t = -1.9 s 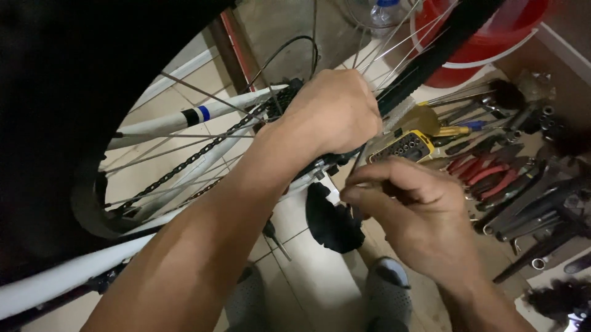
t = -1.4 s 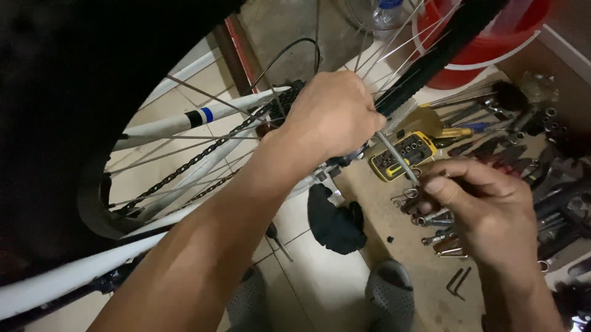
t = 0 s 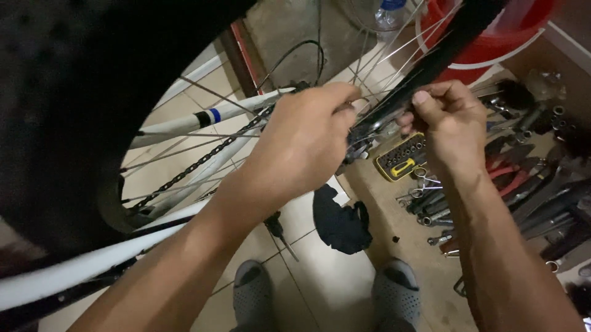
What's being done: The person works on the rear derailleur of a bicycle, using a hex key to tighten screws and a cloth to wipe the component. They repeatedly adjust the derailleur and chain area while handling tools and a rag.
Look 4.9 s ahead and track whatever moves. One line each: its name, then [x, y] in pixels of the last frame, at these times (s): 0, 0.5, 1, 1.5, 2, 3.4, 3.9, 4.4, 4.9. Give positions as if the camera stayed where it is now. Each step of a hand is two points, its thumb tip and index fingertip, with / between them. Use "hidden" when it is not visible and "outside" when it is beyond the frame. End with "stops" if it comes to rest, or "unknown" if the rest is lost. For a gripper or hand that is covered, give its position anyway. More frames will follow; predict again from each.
silver L-shaped hex key: [388, 120] [376, 128] [363, 180] [357, 189] [360, 192] [360, 117] [361, 122] [357, 132] [333, 157]
left hand: [346, 110]/[355, 111] [295, 162]/[307, 131] [298, 164]/[325, 150] [296, 174]/[327, 158] [301, 178]/[337, 156] [311, 170]/[332, 159] [311, 173]/[331, 163] [312, 170]/[331, 160] [315, 170]/[334, 161]
right hand: [420, 95]/[424, 94] [422, 134]/[426, 134] [411, 215]/[413, 214] [400, 224]/[406, 227] [399, 231]/[396, 227] [365, 109]/[374, 100] [367, 119]/[373, 110] [364, 133]/[364, 103] [351, 153]/[329, 149]

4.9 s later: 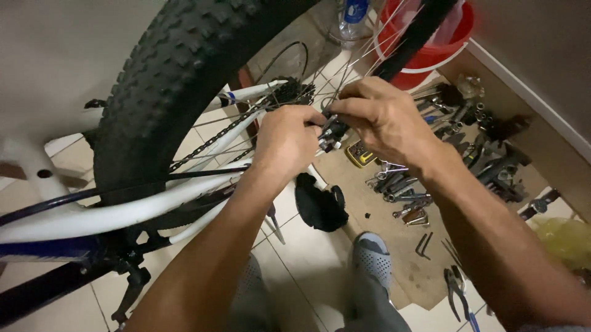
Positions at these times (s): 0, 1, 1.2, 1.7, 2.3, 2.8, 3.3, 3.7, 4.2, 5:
silver L-shaped hex key: [331, 116] [339, 112] [340, 120] [331, 120] [332, 123] [330, 121] [330, 119] [330, 118] [384, 131] hidden
left hand: [315, 131]/[328, 124] [315, 132]/[327, 125] [315, 133]/[327, 125] [317, 131]/[326, 124] [317, 131]/[326, 125] [317, 130]/[326, 125] [317, 132]/[324, 124] [318, 133]/[323, 123] [339, 142]/[321, 131] [326, 141]/[318, 127]
right hand: [344, 113]/[329, 109] [357, 104]/[344, 111] [356, 124]/[342, 123] [346, 123]/[334, 124] [345, 114]/[334, 120] [348, 120]/[337, 125] [341, 121]/[328, 119] [360, 106]/[329, 108] [382, 139]/[380, 129] [345, 130]/[355, 115]

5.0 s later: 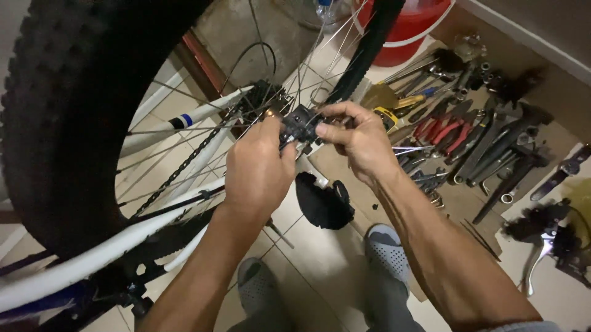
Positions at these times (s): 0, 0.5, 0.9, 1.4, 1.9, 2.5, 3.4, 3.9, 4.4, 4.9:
left hand: [292, 146]/[281, 134] [285, 146]/[278, 136] [288, 146]/[280, 135] [286, 145]/[279, 133] [288, 142]/[280, 128] [293, 129]/[289, 123] [285, 129]/[278, 122] [288, 133]/[282, 121] [292, 131]/[284, 118] [307, 135]/[291, 113]
right hand: [313, 131]/[323, 111] [311, 129]/[320, 112] [315, 126]/[322, 111] [314, 126]/[322, 111] [311, 125]/[319, 105] [379, 187]/[376, 185] [366, 208]/[367, 198] [366, 207]/[368, 198] [362, 192]/[366, 183] [354, 164]/[354, 156]

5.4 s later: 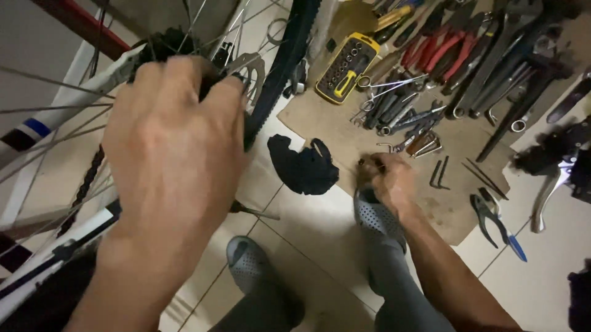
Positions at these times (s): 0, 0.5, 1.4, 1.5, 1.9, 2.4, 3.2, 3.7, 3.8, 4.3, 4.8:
left hand: [220, 87]/[223, 89] [225, 98]/[233, 66] [227, 100]/[219, 72] [223, 123]/[197, 61] [160, 155]/[136, 132] [153, 144]/[141, 138] [163, 142]/[135, 124] [163, 144]/[145, 127] [163, 143]/[145, 125] [176, 142]/[129, 110] [164, 145]/[144, 124]
right hand: [374, 170]/[374, 157] [361, 171]/[359, 161] [363, 149]/[359, 145] [361, 156]/[361, 143] [360, 164]/[361, 153] [360, 164]/[361, 153] [365, 166]/[366, 148] [231, 136]/[202, 80] [213, 135]/[181, 79] [202, 144]/[169, 99] [206, 144]/[166, 86]

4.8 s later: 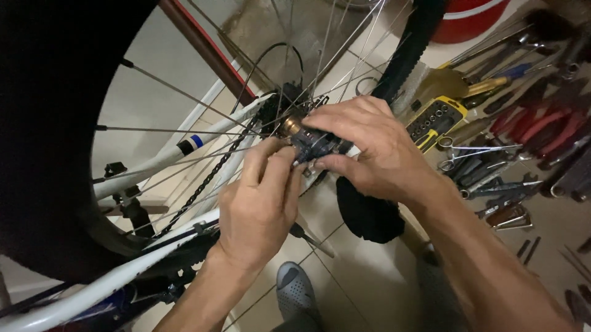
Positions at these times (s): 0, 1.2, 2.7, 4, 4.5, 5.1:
left hand: [295, 166]/[291, 149] [296, 163]/[294, 145] [300, 171]/[294, 154] [280, 195]/[269, 192] [269, 189]/[281, 181] [257, 203]/[258, 200]
right hand: [320, 171]/[307, 126] [328, 167]/[308, 121] [317, 170]/[306, 119] [331, 146]/[315, 114] [325, 137]/[317, 135] [331, 133]/[321, 117]

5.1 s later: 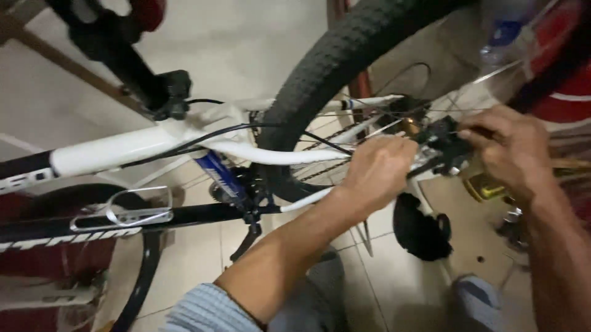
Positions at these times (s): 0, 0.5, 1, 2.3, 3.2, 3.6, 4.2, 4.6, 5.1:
left hand: [404, 160]/[407, 158] [408, 158]/[410, 160] [442, 153]/[437, 144] [436, 161]/[429, 156] [442, 153]/[435, 154] [441, 154]/[433, 157] [452, 152]/[452, 143] [453, 152]/[452, 147] [449, 156]/[440, 150]
right hand: [466, 139]/[465, 125] [455, 141]/[458, 138] [454, 149]/[458, 133] [459, 148]/[459, 135] [468, 146]/[466, 140] [474, 141]/[469, 134] [483, 140]/[483, 124] [467, 150]/[461, 138] [468, 145]/[465, 141]

